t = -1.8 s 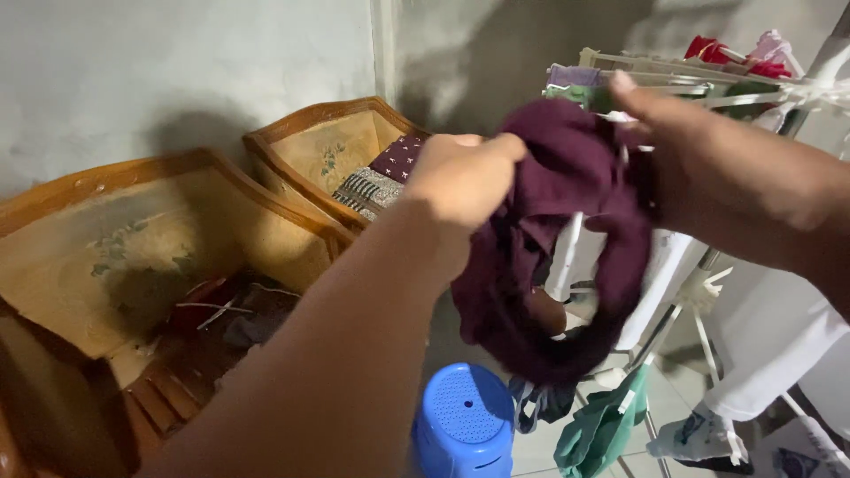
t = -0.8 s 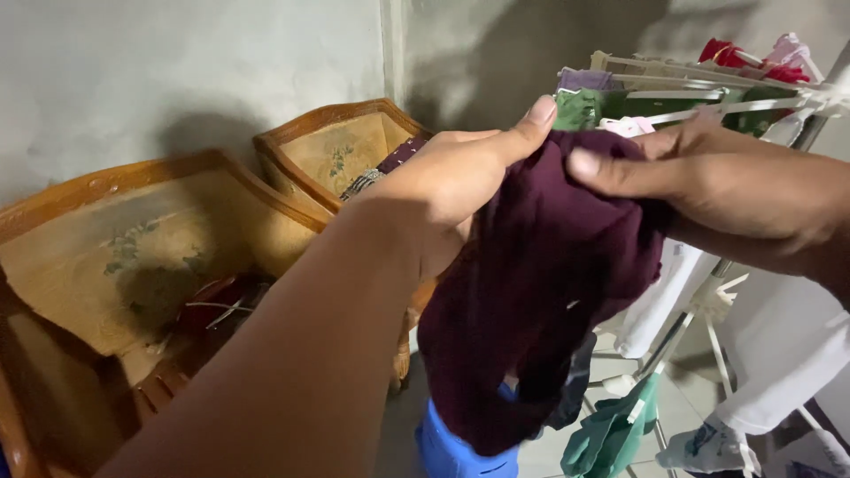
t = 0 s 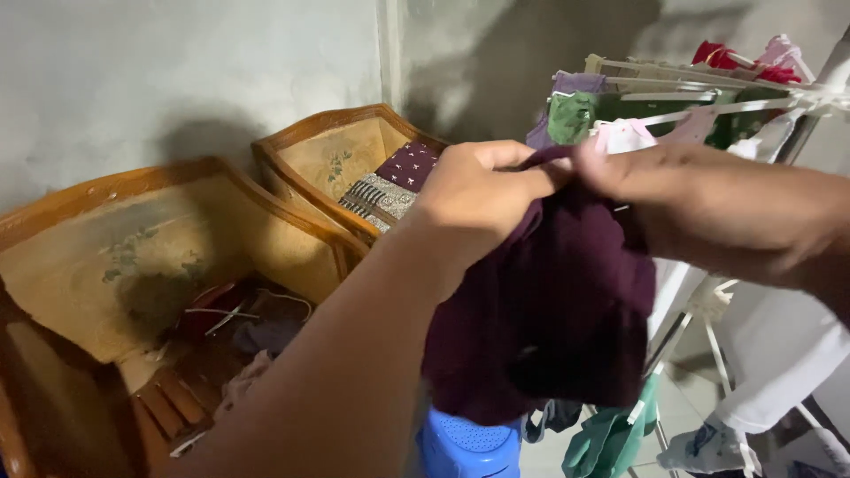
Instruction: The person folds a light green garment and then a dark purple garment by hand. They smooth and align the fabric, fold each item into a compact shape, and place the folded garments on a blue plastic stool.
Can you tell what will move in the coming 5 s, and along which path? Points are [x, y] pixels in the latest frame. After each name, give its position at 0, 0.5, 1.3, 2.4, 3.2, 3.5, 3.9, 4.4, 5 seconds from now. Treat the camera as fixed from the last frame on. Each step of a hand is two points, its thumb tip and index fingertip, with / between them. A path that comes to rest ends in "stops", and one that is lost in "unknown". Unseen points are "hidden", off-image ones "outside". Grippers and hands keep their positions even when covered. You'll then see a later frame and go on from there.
dark purple garment: [547, 289] [568, 260] [547, 273] [542, 313] [571, 306] [525, 296] [503, 317] [536, 341] [505, 293]
left hand: [565, 173]/[554, 170] [474, 208]/[481, 220] [548, 163]/[537, 212] [563, 196]/[539, 224] [496, 175]/[494, 193] [537, 166]/[529, 199] [549, 177]/[553, 206] [471, 224]/[450, 228] [528, 179]/[531, 211]
right hand: [584, 146]/[532, 203] [581, 174]/[564, 198] [593, 155]/[565, 179] [565, 202]/[554, 245] [608, 157]/[609, 204] [600, 179]/[563, 191] [557, 194]/[547, 238] [590, 137]/[645, 174] [534, 208]/[499, 220]

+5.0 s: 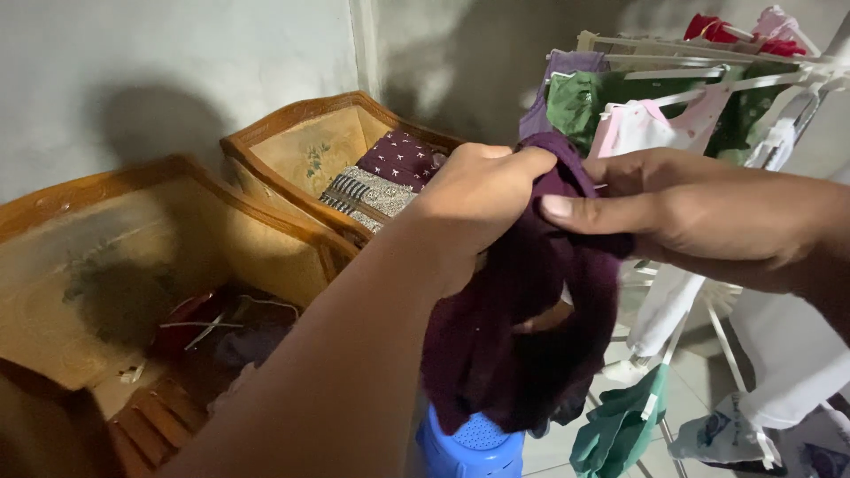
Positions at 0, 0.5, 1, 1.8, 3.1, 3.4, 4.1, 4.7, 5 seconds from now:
dark purple garment: [521, 285] [558, 240] [525, 287] [515, 282] [553, 260] [549, 247] [501, 252] [495, 256] [484, 257]
left hand: [541, 168]/[544, 200] [527, 171]/[501, 187] [533, 126]/[534, 154] [542, 134]/[557, 167] [531, 91]/[505, 149] [569, 189]/[569, 188] [520, 147]/[533, 172] [503, 144]/[517, 168] [495, 143]/[517, 164]
right hand: [550, 198]/[509, 211] [630, 130]/[668, 149] [568, 144]/[541, 182] [573, 153]/[525, 187] [593, 79]/[613, 103] [615, 77]/[599, 111] [543, 143]/[578, 174] [535, 118]/[588, 151] [528, 142]/[577, 166]

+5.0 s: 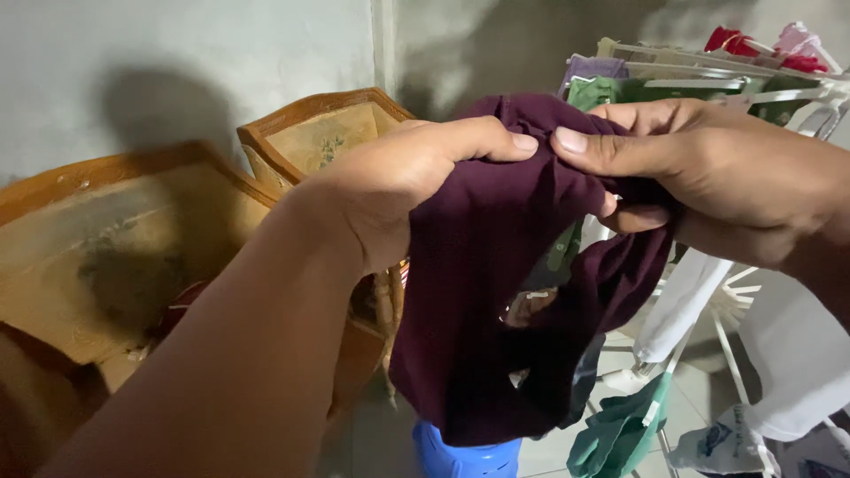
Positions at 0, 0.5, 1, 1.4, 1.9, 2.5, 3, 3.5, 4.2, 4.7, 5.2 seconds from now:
dark purple garment: [505, 259] [489, 259] [439, 287] [449, 290] [437, 279] [445, 272] [476, 266] [486, 262] [437, 271] [502, 262] [500, 240]
left hand: [527, 145]/[543, 168] [533, 141]/[541, 172] [501, 155]/[495, 179] [494, 157]/[495, 191] [492, 124]/[497, 167] [470, 102]/[470, 150] [501, 78]/[564, 92] [511, 97]/[537, 132] [496, 107]/[522, 149] [468, 108]/[502, 166] [425, 107]/[432, 173]
right hand: [556, 147]/[604, 173] [542, 152]/[579, 171] [520, 160]/[510, 153] [502, 159]/[503, 169] [530, 134]/[490, 131] [515, 122]/[476, 87] [523, 107]/[487, 121] [530, 114]/[495, 113] [517, 85]/[478, 104] [551, 106]/[499, 159] [577, 88]/[560, 98]

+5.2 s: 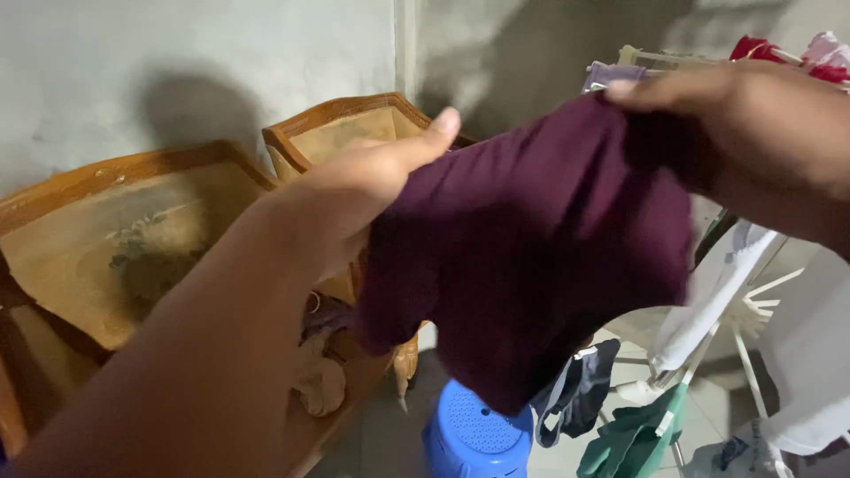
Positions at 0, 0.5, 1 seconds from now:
dark purple garment: [525, 246] [453, 284] [490, 229]
left hand: [455, 112]/[458, 177] [520, 61]/[516, 174] [481, 67]/[519, 152]
right hand: [609, 94]/[591, 104] [502, 183]/[490, 219] [545, 105]/[523, 143]

